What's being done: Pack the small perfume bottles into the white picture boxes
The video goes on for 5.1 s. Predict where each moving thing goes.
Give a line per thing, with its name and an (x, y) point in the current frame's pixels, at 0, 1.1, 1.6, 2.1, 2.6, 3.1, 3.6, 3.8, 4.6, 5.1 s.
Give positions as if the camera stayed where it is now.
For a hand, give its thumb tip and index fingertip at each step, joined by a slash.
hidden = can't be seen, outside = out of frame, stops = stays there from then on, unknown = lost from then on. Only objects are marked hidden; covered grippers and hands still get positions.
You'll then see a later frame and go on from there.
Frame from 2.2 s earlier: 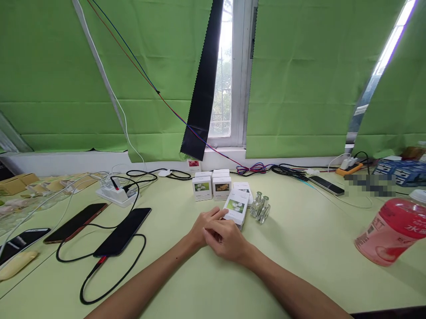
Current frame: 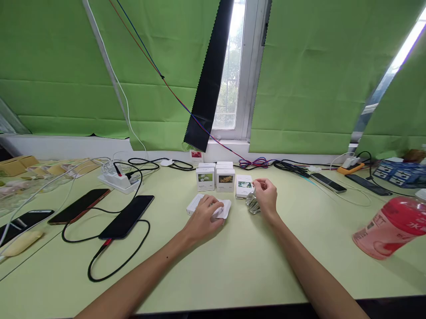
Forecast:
small clear glass perfume bottle: (253, 203) (250, 202) (247, 202) (244, 202) (241, 202) (240, 202) stops
left hand: (219, 217)/(224, 210) (218, 219)/(224, 210) (219, 219)/(224, 208) (219, 219)/(225, 205) (220, 222)/(228, 205) (218, 222)/(228, 206) (217, 219)/(232, 208) (217, 218)/(233, 208) (222, 218)/(223, 198) (215, 221)/(219, 195)
right hand: (255, 182)/(254, 182) (248, 180)/(252, 185) (244, 181)/(249, 189) (243, 182)/(246, 189) (238, 186)/(242, 190) (240, 187)/(239, 189) (240, 189)/(236, 191) (239, 190)/(235, 191) (232, 200)/(233, 186) (233, 200)/(233, 184)

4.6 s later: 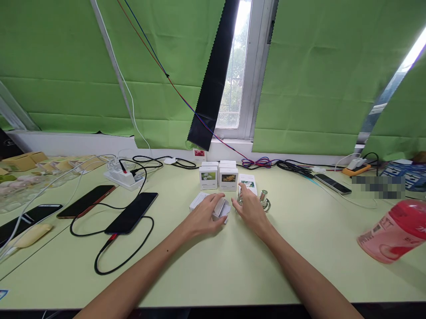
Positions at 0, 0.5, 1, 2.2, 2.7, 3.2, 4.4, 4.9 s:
small clear glass perfume bottle: (240, 199) (240, 199) (238, 198) (236, 198) (234, 197) (233, 198) (229, 200) (229, 201)
left hand: (224, 216)/(226, 197) (218, 219)/(222, 194) (217, 216)/(219, 192) (219, 221)/(222, 208) (219, 221)/(221, 208) (219, 221)/(221, 206) (225, 218)/(222, 200) (226, 218)/(222, 201)

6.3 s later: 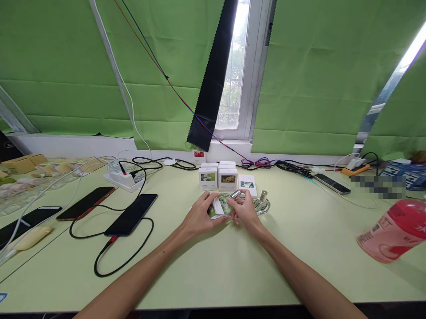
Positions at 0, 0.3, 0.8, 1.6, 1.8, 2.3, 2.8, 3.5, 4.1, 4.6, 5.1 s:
white box with green flower picture: (215, 208) (216, 207) (217, 206) (222, 210) (224, 213) (224, 212) (224, 212) (227, 206) (226, 201) stops
small clear glass perfume bottle: (227, 201) (227, 199) (227, 197) (228, 191) (226, 193) (225, 193) (225, 194) (236, 189) (241, 187) (242, 187) (243, 190)
left hand: (225, 217)/(222, 199) (224, 215)/(221, 197) (227, 213)/(222, 195) (228, 216)/(222, 199) (226, 215)/(220, 203) (221, 212)/(217, 207) (223, 213)/(214, 205) (231, 215)/(222, 198) stops
right hand: (227, 197)/(238, 193) (226, 197)/(237, 191) (227, 195)/(236, 186) (236, 193)/(239, 176) (235, 196)/(235, 178) (234, 197)/(231, 179) (234, 197)/(230, 180) (243, 188)/(248, 176) (242, 188)/(250, 179) (240, 190)/(246, 179) (239, 193)/(246, 185)

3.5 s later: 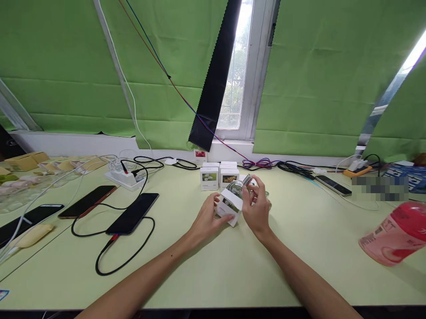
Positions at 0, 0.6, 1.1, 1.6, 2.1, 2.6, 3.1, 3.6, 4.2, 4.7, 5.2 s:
left hand: (232, 215)/(224, 198) (228, 219)/(223, 195) (224, 217)/(222, 196) stops
right hand: (245, 188)/(250, 176) (244, 188)/(251, 179) (242, 190)/(247, 180) (240, 193)/(247, 185) (239, 192)/(247, 187) (240, 190)/(248, 189) (241, 188)/(249, 190) stops

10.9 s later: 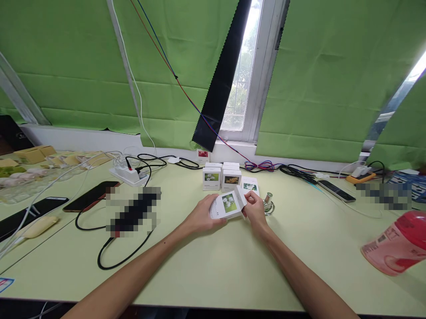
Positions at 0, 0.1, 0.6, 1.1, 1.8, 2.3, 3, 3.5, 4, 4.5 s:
right hand: (240, 199)/(244, 201) (240, 199)/(245, 201) (240, 199)/(244, 202) (240, 198)/(243, 202) (240, 199)/(242, 203) (240, 198)/(241, 204) (239, 200)/(237, 204) (240, 198)/(237, 204) (240, 196)/(234, 199) (239, 196)/(233, 200)

